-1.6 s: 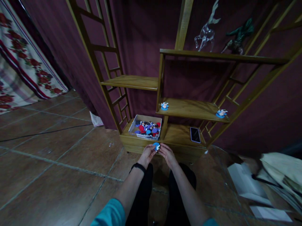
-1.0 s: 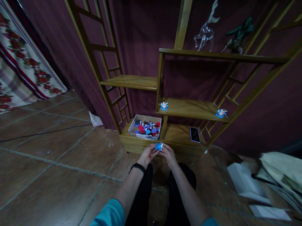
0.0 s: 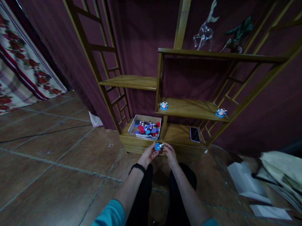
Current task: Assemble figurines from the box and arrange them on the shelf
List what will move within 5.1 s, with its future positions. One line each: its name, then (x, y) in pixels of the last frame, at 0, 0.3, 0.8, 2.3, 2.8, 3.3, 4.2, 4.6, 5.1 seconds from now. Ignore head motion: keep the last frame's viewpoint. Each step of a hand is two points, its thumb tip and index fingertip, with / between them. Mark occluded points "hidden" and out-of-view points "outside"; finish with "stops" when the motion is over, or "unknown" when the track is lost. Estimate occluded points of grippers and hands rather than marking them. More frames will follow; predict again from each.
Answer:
small white figurine with blue base: (158, 147) (158, 148) (160, 147) (159, 148) (159, 146) (160, 146) (165, 148) (168, 149) (170, 150)
left hand: (155, 143)/(157, 146) (155, 143)/(158, 147) (156, 144)/(156, 145) (156, 144)/(157, 148) (157, 145)/(156, 146) (158, 147)/(158, 144) (164, 150)/(163, 146) (166, 151)/(165, 146) (168, 150)/(168, 147)
right hand: (165, 147)/(164, 144) (163, 147)/(161, 145) (164, 147)/(162, 146) (164, 147)/(163, 146) (163, 148)/(162, 146) (163, 149)/(162, 146) (170, 148)/(169, 147) (172, 149)/(172, 148) (175, 150)/(174, 149)

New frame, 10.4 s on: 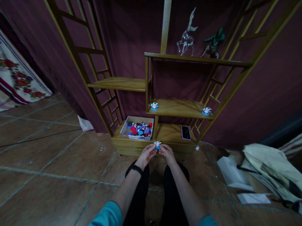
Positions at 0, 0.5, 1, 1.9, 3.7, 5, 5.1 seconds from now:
small white figurine with blue base: (158, 146) (157, 146) (158, 146) (157, 147) (158, 146) (162, 142) (162, 142)
left hand: (155, 147)/(155, 146) (155, 146)/(156, 146) (156, 149)/(155, 144) (156, 148)/(155, 145) (158, 152)/(160, 144) (160, 146)/(168, 141) (160, 146)/(168, 141)
right hand: (161, 146)/(160, 146) (161, 146)/(160, 146) (161, 147)/(161, 146) (161, 147)/(161, 146) (162, 146)/(162, 145) (166, 145)/(167, 142) (165, 145)/(167, 143)

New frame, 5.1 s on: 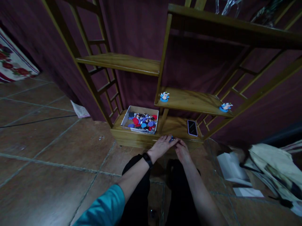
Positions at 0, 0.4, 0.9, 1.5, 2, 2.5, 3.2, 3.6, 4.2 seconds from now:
small white figurine with blue base: (172, 139) (172, 141) (172, 142) (170, 143) (166, 145) (165, 143) (166, 144) stops
left hand: (169, 144)/(179, 139) (168, 146)/(178, 141) (168, 148)/(178, 143) (165, 150)/(176, 144) (164, 149)/(168, 140) (167, 149)/(167, 144) (165, 146)/(166, 143) stops
right hand: (175, 143)/(176, 140) (175, 144)/(176, 141) (175, 146)/(176, 143) (173, 147)/(175, 145) (172, 146)/(171, 143) stops

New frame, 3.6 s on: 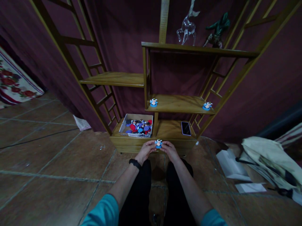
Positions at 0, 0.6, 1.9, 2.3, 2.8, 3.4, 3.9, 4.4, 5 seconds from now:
left hand: (157, 145)/(158, 142) (157, 145)/(158, 142) (158, 145)/(157, 143) (158, 146)/(157, 142) (159, 148)/(160, 141) (158, 150)/(166, 143) (159, 151)/(166, 144) (158, 151)/(166, 143) (159, 148)/(159, 139)

